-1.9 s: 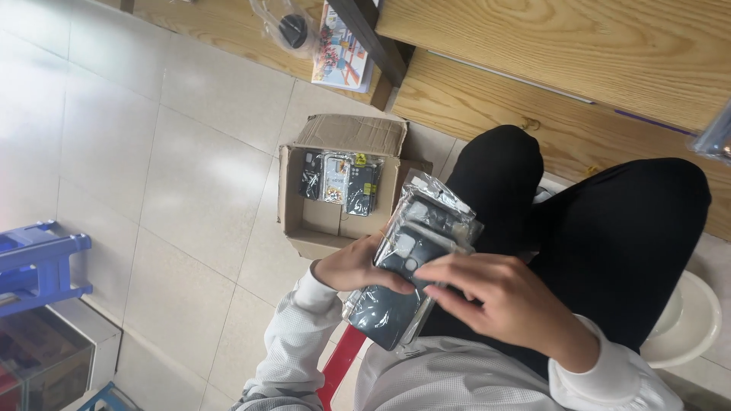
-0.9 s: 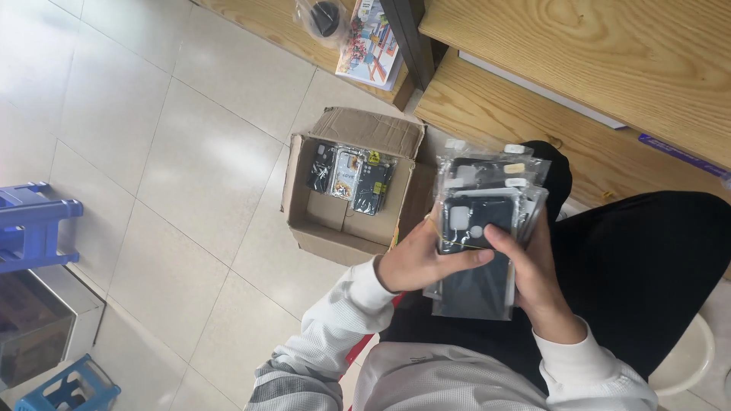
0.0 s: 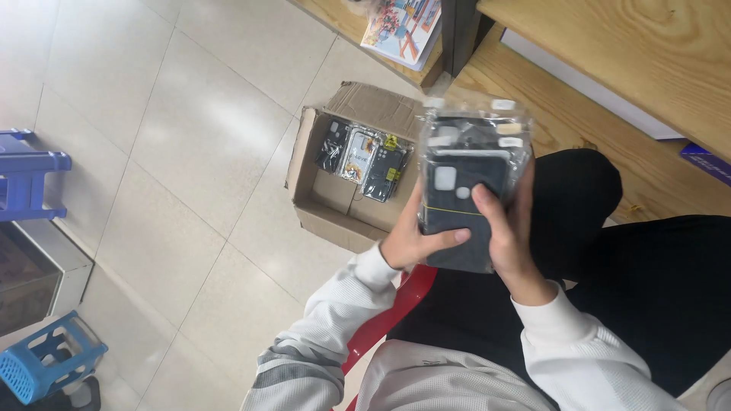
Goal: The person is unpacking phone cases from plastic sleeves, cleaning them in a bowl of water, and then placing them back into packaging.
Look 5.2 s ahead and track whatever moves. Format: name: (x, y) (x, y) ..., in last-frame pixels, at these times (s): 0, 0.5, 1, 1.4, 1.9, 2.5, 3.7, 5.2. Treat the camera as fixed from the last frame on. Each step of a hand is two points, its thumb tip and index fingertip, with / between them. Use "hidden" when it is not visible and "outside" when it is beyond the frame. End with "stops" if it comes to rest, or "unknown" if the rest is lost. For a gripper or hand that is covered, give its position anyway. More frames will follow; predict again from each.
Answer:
stack of black phone cases in plastic sleeves: (471, 188) (375, 177) (399, 176) (400, 170) (401, 171) (399, 179) stops
left hand: (472, 236)/(456, 172) (386, 191)/(354, 172) (411, 192)/(385, 170) (410, 188)/(380, 166) (409, 187)/(378, 160) (360, 185)/(354, 198) (362, 191)/(358, 208) (701, 232)/(708, 227)
right hand: (471, 182)/(519, 128) (438, 158)/(442, 148) (428, 151)/(431, 149) (425, 153)/(429, 152) (424, 154)/(426, 152) (424, 154)/(426, 153) (451, 161)/(450, 157) outside

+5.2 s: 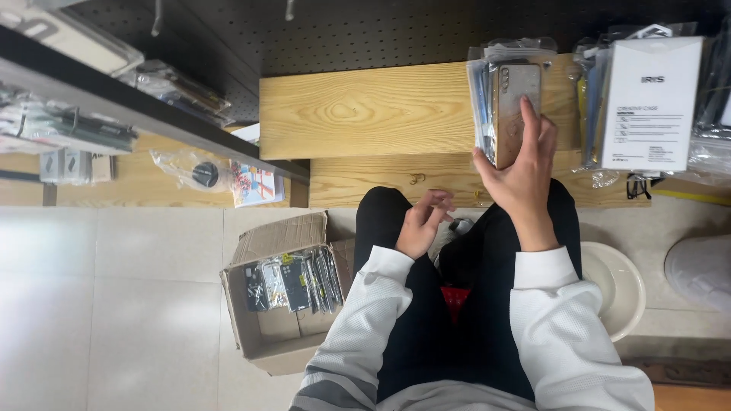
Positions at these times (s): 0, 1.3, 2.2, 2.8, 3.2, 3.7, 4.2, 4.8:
bundle of sleeved phone cases with a gold glitter case: (511, 105) (423, 169) (476, 196) (413, 174) (404, 170) (374, 122) (373, 115) (373, 115)
yellow rubber band: hidden hidden (506, 170) (506, 126) (506, 99) stops
left hand: (445, 202)/(451, 196) (445, 215)/(427, 193) (459, 243)/(452, 199) (417, 210)/(416, 201) (407, 201)/(403, 188) (386, 148)/(377, 138) (415, 135)/(388, 112) (647, 288)/(648, 273)
right hand: (477, 153)/(521, 97) (417, 218)/(425, 220) (490, 149)/(511, 164) (504, 109)/(517, 110) (496, 121)/(510, 96) (504, 125)/(516, 112) (515, 158)/(530, 140) (577, 298)/(581, 297)

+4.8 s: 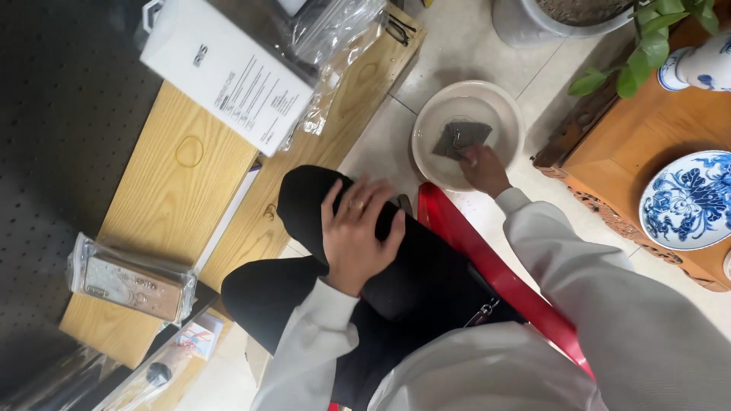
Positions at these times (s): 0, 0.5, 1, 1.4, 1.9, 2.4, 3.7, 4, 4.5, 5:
dark grey cloth: (461, 139) (463, 137) (457, 152) (452, 149) (453, 169) (456, 167) (484, 130) (474, 137) (470, 143) (479, 146)
left hand: (403, 208)/(396, 191) (383, 198)/(393, 203) (383, 204)/(393, 209) (381, 201)/(393, 203) (380, 205)/(391, 204) (379, 207)/(389, 207) (374, 206)/(381, 209) (373, 205)/(381, 207) (372, 205)/(381, 208) (368, 210)/(375, 216)
right hand: (462, 160)/(466, 152) (442, 158)/(448, 147) (470, 151)/(475, 150) (439, 159)/(450, 143) (444, 174)/(448, 171) (445, 163)/(451, 156) (485, 119)/(471, 137) (485, 119)/(467, 138) (478, 128)/(461, 140) (462, 151)/(467, 151)

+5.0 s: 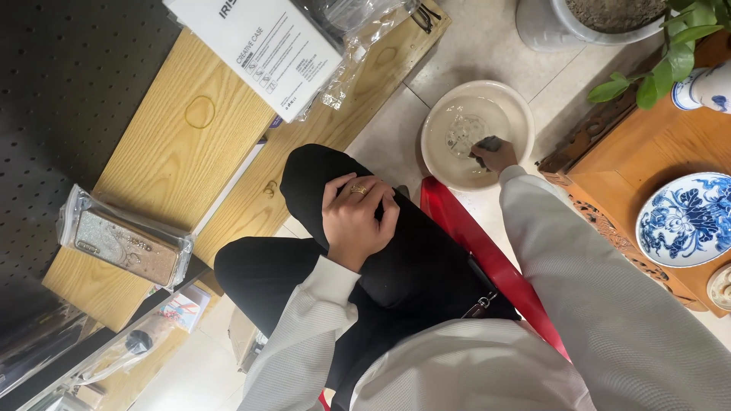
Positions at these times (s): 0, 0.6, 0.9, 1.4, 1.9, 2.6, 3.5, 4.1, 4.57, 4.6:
dark grey cloth: (488, 147) (478, 143) (480, 142) (475, 144) (491, 147) (499, 127) (476, 152) (502, 134) (527, 174) (526, 173)
left hand: (382, 194)/(388, 201) (382, 194)/(389, 202) (382, 194)/(389, 202) (385, 192)/(390, 199) (464, 124)/(458, 136) (458, 144)/(458, 130) (462, 165)/(481, 133) (506, 163)/(501, 121) (506, 151)/(508, 158) (503, 152)/(504, 161)
right hand: (471, 150)/(475, 150) (459, 139)/(468, 149) (462, 131)/(481, 155) (455, 134)/(472, 156) (507, 128)/(499, 128) (534, 124)/(522, 113) (488, 174)/(491, 120) (521, 140)/(513, 117) (512, 193)/(505, 179) (511, 193)/(507, 183)

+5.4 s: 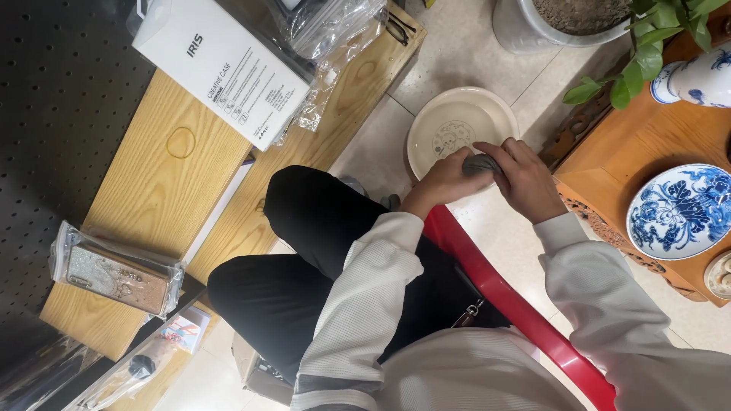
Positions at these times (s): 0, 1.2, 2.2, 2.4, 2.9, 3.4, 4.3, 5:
dark grey cloth: (480, 166) (482, 149) (474, 150) (514, 164) hidden hidden hidden hidden
left hand: (496, 180)/(478, 167) (494, 156)/(475, 170) (475, 148)/(465, 171) (496, 159)/(491, 164) (499, 160)/(485, 163) (477, 145)/(469, 172) (476, 150)/(465, 172) (505, 170)/(485, 173)
right hand: (490, 168)/(476, 146) (475, 175)/(469, 142) (465, 191)/(462, 135) (499, 196)/(455, 144) (471, 189)/(471, 187) (479, 146)/(485, 145) (481, 187)/(467, 141) (475, 205)/(492, 203)

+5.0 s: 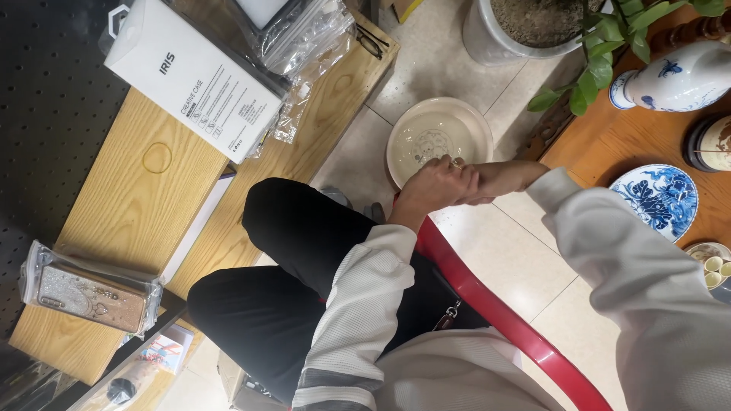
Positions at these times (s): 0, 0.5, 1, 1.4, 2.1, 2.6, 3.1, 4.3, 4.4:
left hand: (476, 176)/(458, 180) (452, 155)/(443, 184) (443, 167)/(444, 190) (449, 158)/(442, 185) (465, 165)/(451, 166) (446, 158)/(441, 181) (448, 160)/(443, 188) (452, 157)/(444, 180) (452, 155)/(445, 181)
right hand: (449, 210)/(464, 208) (451, 167)/(457, 157) (459, 173)/(452, 159) (446, 190)/(440, 151) (450, 185)/(450, 186) (450, 161)/(452, 150) (453, 169)/(446, 135) (449, 154)/(456, 152) (451, 153)/(460, 151)

